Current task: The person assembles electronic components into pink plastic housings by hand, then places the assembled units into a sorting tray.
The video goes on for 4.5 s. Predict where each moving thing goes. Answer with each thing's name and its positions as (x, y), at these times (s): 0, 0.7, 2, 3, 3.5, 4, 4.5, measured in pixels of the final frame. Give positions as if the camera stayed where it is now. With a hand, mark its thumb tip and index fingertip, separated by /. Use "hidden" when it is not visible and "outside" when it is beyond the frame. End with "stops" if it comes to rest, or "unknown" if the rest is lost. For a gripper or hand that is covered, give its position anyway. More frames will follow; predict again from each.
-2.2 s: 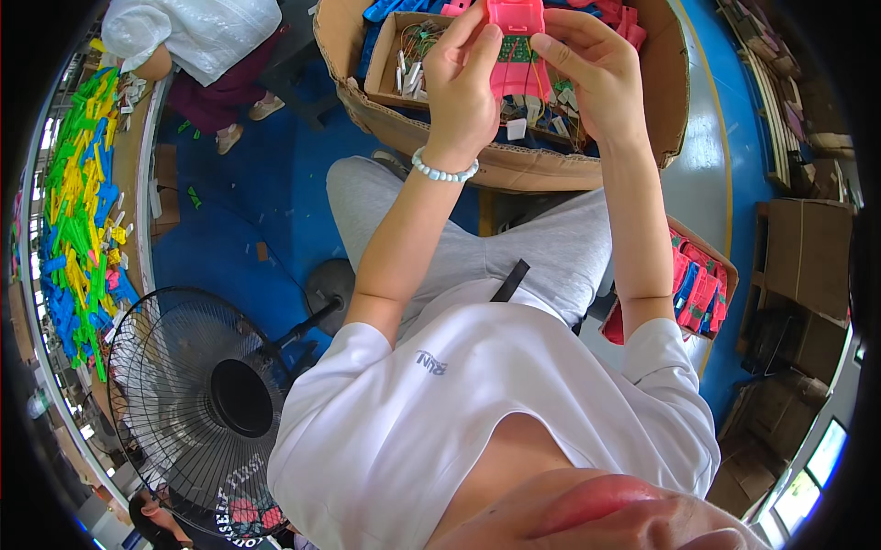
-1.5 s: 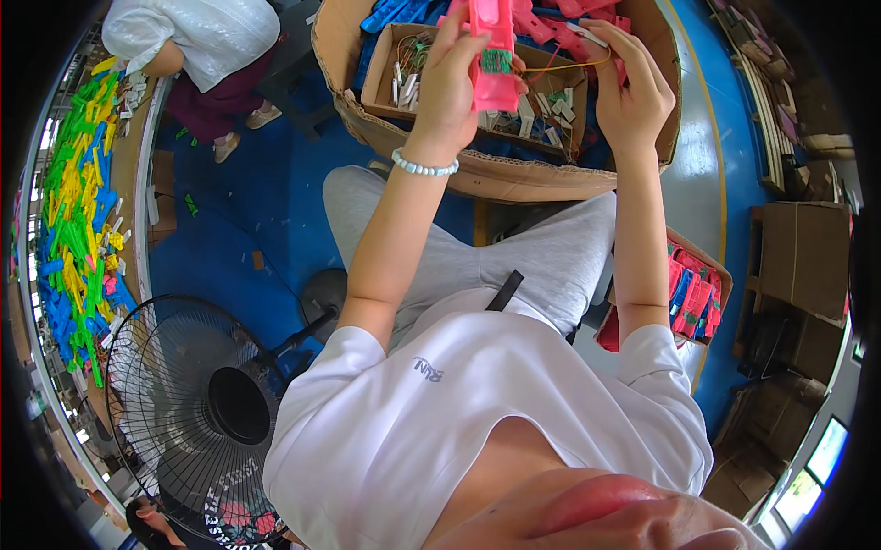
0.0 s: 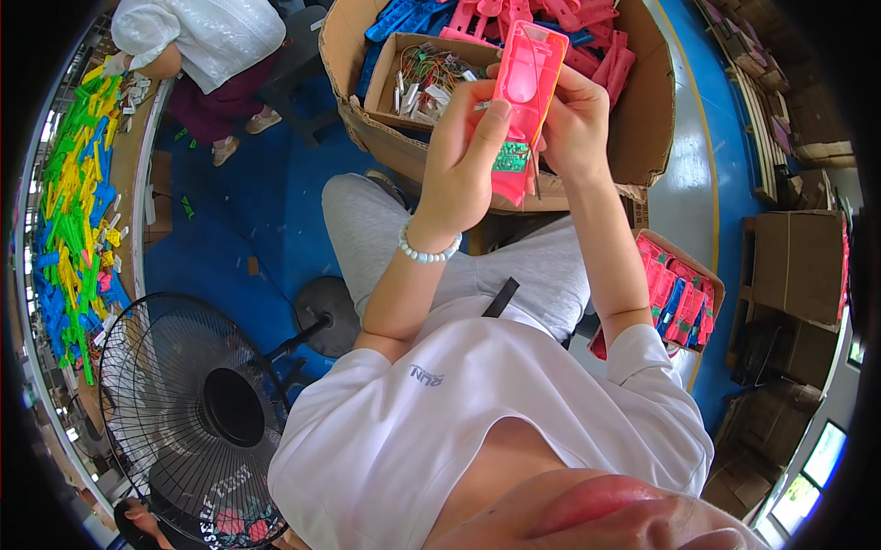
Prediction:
pink plastic housing: (523, 110) (508, 89) (669, 261) hidden hidden hidden hidden
green circuit board with wires and white module: (511, 157) (506, 114) hidden hidden hidden hidden hidden
pink plastic housing: hidden hidden hidden (618, 101) (599, 84) (595, 38) (331, 158)
left hand: (502, 101)/(520, 98) (491, 72)/(510, 65) (618, 258)/(626, 244) (520, 251)/(537, 238) (468, 243)/(496, 213) (473, 146)/(499, 129) (361, 151)/(357, 130)
right hand: (525, 83)/(516, 59) (563, 90)/(565, 70) (663, 276)/(678, 263) (630, 71)/(631, 68) (595, 80)/(605, 86) (590, 36)/(602, 32) (478, 77)/(472, 68)

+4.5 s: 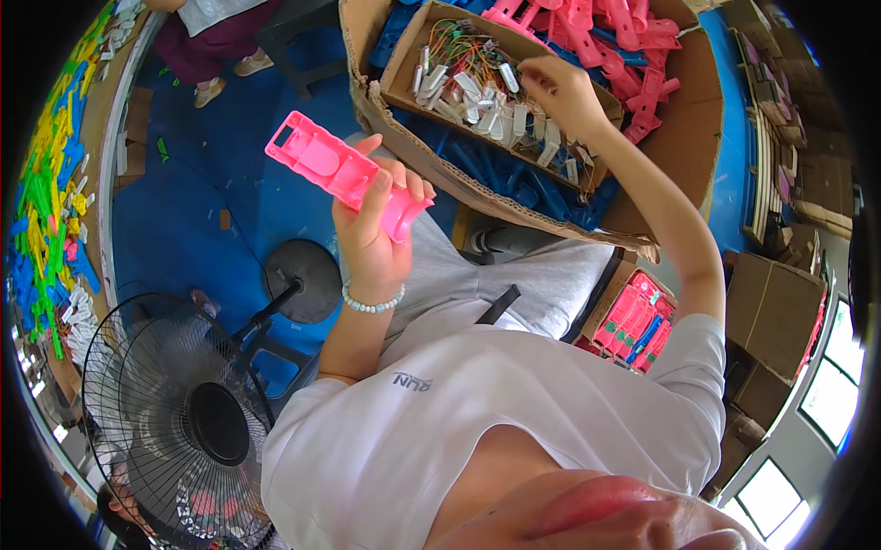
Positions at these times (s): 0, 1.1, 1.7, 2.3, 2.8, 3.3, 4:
pink plastic housing: (344, 172) (386, 77) (561, 69) (586, 101) (611, 121) (581, 101) (615, 108)
green circuit board with wires and white module: hidden (537, 17) (586, 104) (619, 166) (616, 213) (593, 164) (599, 135)
left hand: (385, 173)/(379, 136) (455, 117)/(433, 72) (584, 120)/(571, 75) (611, 171)/(627, 107) (609, 215)/(644, 149) (564, 69)/(597, 67) (591, 118)/(590, 58)
right hand: (524, 84)/(519, 71) (557, 11)/(548, 4) (607, 113)/(596, 88) (667, 129)/(664, 106) (649, 195)/(629, 180) (628, 162)/(621, 144) (622, 136)/(620, 119)

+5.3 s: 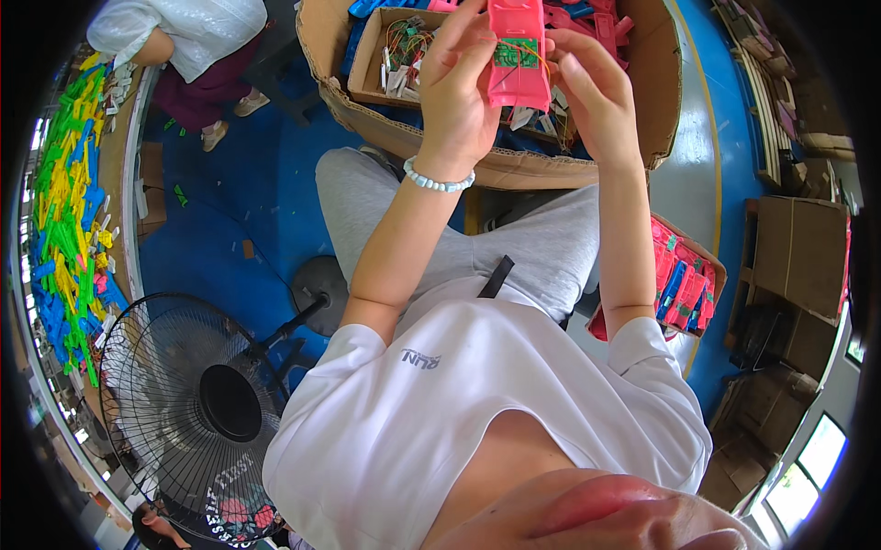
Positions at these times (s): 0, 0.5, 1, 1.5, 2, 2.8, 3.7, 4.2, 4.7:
pink plastic housing: (518, 34) (487, 19) (526, 71) (530, 91) (527, 108) (521, 106) (510, 79) (503, 72) (500, 79)
green circuit board with wires and white module: (516, 54) (493, 35) (523, 110) (523, 131) (523, 141) (510, 154) (506, 119) (504, 112) (498, 120)
left hand: (482, 29)/outside (480, 19)/outside (507, 58)/(540, 46) (505, 68)/(549, 76) (501, 87)/(541, 92) (480, 90)/(537, 111) (488, 72)/(513, 68) (469, 61)/(497, 60) (466, 67)/(498, 70)
right hand: (546, 67)/(546, 36) (587, 68)/(590, 58) (587, 9)/outside (568, 21)/(568, 9) (553, 28)/(545, 15) (518, 56)/(514, 40) (528, 61)/(520, 44) (516, 121)/(522, 99) (559, 136)/(552, 118)

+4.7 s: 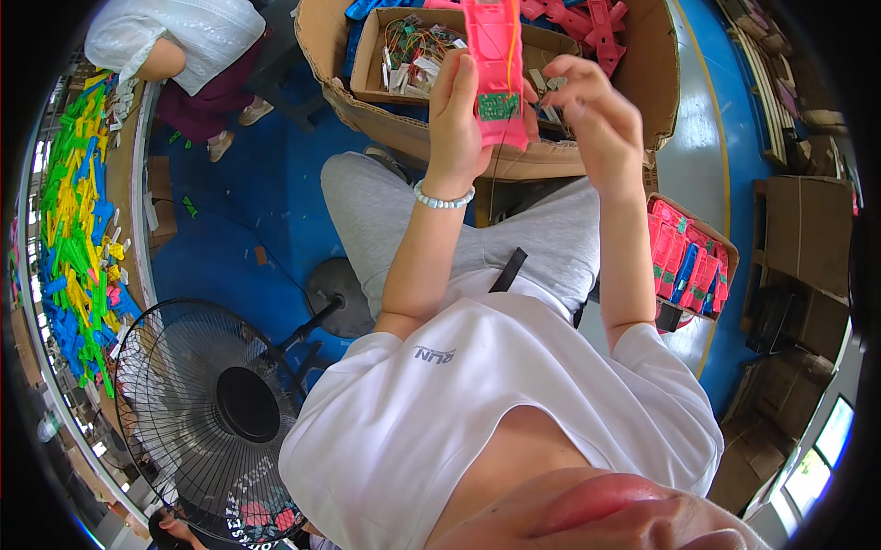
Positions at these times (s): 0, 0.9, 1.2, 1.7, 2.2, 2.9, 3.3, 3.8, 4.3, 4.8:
pink plastic housing: (497, 66) (532, 92) (538, 106) (540, 104) (532, 105) (675, 215) (721, 258) (699, 242) hidden hidden
green circuit board with wires and white module: (498, 106) (532, 135) (544, 161) (553, 149) hidden hidden (714, 251) hidden hidden hidden
pink plastic housing: hidden hidden hidden hidden hidden hidden hidden hidden (616, 35) outside
left hand: (462, 56)/(494, 58) (524, 77)/(539, 59) (498, 52)/(533, 39) (520, 75)/(538, 49) (532, 95)/(534, 55) (652, 199)/(691, 167) (555, 118)/(565, 99) (530, 115)/(533, 98) (502, 132)/(496, 122) (500, 126)/(508, 96)
right hand: (560, 117)/(551, 100) (551, 108)/(550, 72) (560, 108)/(556, 79) (568, 109)/(565, 60) (542, 112)/(538, 62) (671, 200)/(698, 189) (735, 266)/(743, 271) (717, 255)/(730, 254) (614, 26)/(625, 23) (583, 3)/outside

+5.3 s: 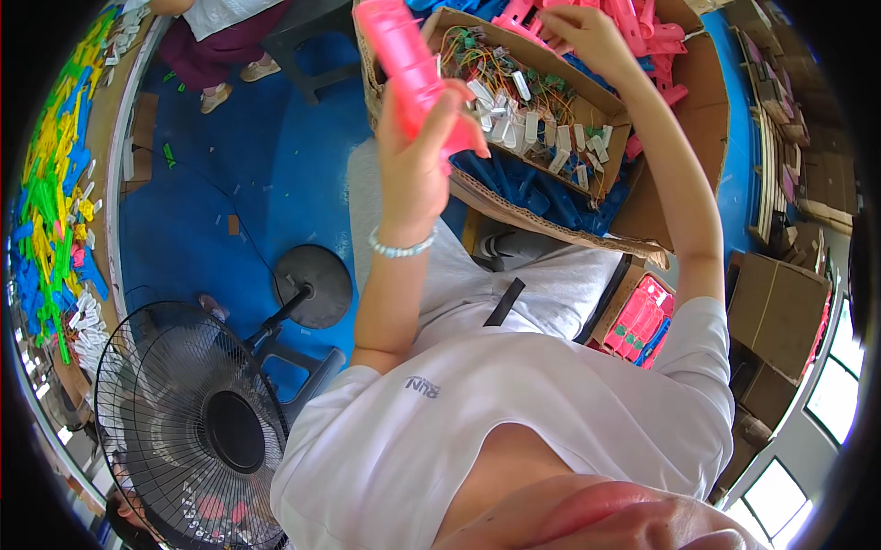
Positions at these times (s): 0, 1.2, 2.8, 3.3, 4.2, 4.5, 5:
pink plastic housing: (417, 76) (396, 122) (625, 97) (631, 114) (634, 120) (638, 121) (635, 133)
green circuit board with wires and white module: hidden (549, 40) (609, 104) (621, 125) (627, 141) (628, 140) (629, 148)
left hand: (449, 94)/(438, 58) (453, 148)/(422, 104) (606, 44)/(621, 33) (615, 81)/(632, 61) (625, 116)/(631, 81) (630, 118)/(635, 82) (638, 126)/(639, 94)
right hand: (541, 25)/(531, 16) (560, 36)/(554, 24) (636, 111)/(630, 95) (652, 129)/(642, 110) (656, 142)/(652, 125) (658, 141)/(665, 124) (660, 142)/(678, 148)

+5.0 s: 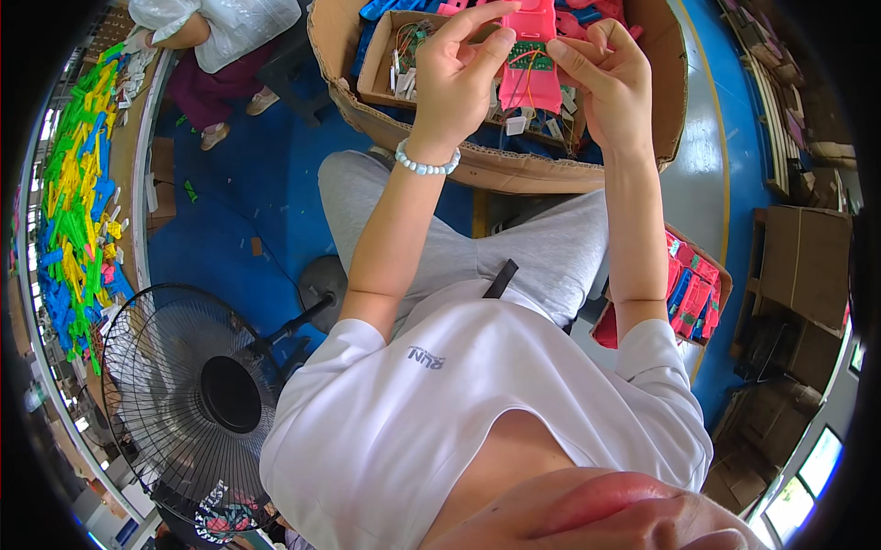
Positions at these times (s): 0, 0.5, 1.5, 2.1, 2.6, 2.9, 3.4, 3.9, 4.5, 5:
pink plastic housing: (530, 41) (520, 9) (546, 83) (524, 102) (534, 99) (561, 113) (538, 89) (522, 75) (523, 69) (489, 67)
green circuit board with wires and white module: (530, 56) outside (537, 120) (516, 135) (523, 140) (549, 163) (523, 133) (534, 116) (548, 94) (491, 89)
left hand: (515, 28)/(515, 6) outside (521, 63)/(558, 62) (512, 85)/(543, 86) (499, 80)/(551, 81) (525, 105)/(566, 102) (513, 96)/(508, 69) (527, 79)/(536, 39) (527, 64)/(535, 37) (460, 35)/(497, 39)
right hand: (564, 44)/(587, 45) (518, 107)/(504, 85) (602, 18)/(609, 13) (576, 30)/(578, 23) (561, 48)/(559, 2) (553, 46)/(552, 28) (557, 88)/(547, 50) (525, 89)/(530, 48) (525, 86)/(526, 60) (527, 36)/(526, 17)

